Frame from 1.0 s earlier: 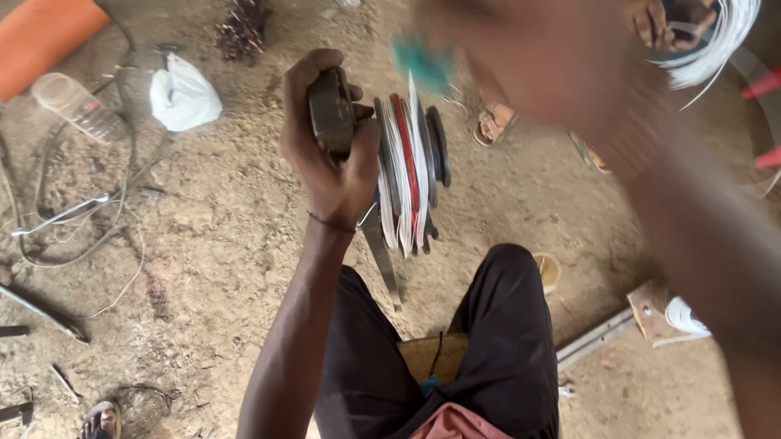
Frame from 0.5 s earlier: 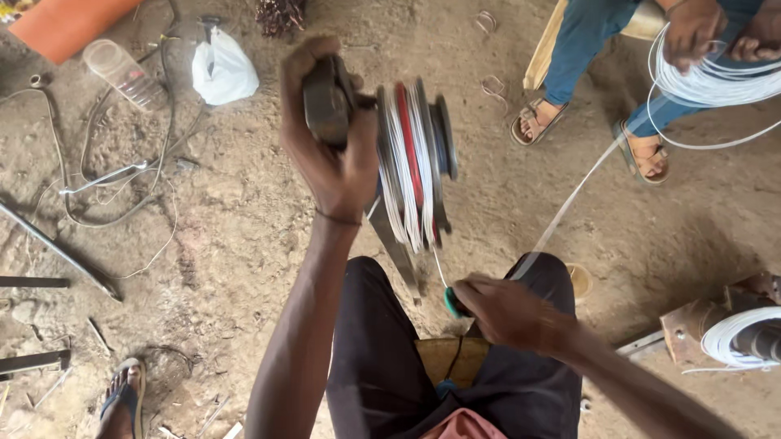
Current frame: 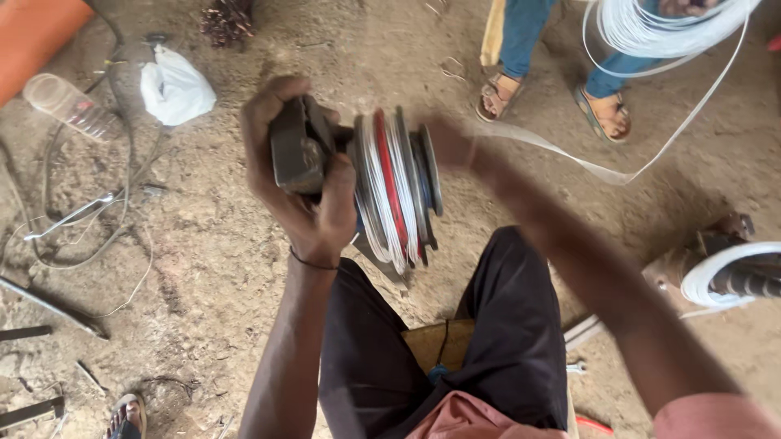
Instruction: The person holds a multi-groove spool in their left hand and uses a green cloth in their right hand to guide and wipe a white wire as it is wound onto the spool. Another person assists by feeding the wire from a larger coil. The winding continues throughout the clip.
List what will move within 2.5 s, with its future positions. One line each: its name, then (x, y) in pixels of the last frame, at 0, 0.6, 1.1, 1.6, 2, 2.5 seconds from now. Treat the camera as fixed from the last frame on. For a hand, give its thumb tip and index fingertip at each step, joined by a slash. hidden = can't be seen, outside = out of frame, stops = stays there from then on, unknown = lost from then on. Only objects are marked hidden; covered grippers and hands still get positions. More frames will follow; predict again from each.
multi-groove spool with dark metal holder: (381, 180) (364, 157) (349, 175) (370, 178) (354, 164) (372, 179)
green cloth: (436, 256) (418, 186) (419, 273) (390, 87) (427, 273) hidden
white wire: (561, 154) (689, 91) (479, 206) (459, 10) (510, 178) (549, 117)
left hand: (336, 148)/(294, 91) (316, 121)/(278, 66) (294, 134)/(249, 81) (331, 153)/(285, 90) (306, 124)/(263, 77) (331, 157)/(292, 88)
right hand: (401, 144)/(393, 146) (473, 136)/(439, 127) (438, 279)/(424, 270) (403, 69)/(370, 67) (446, 270)/(424, 257) (400, 136)/(378, 126)

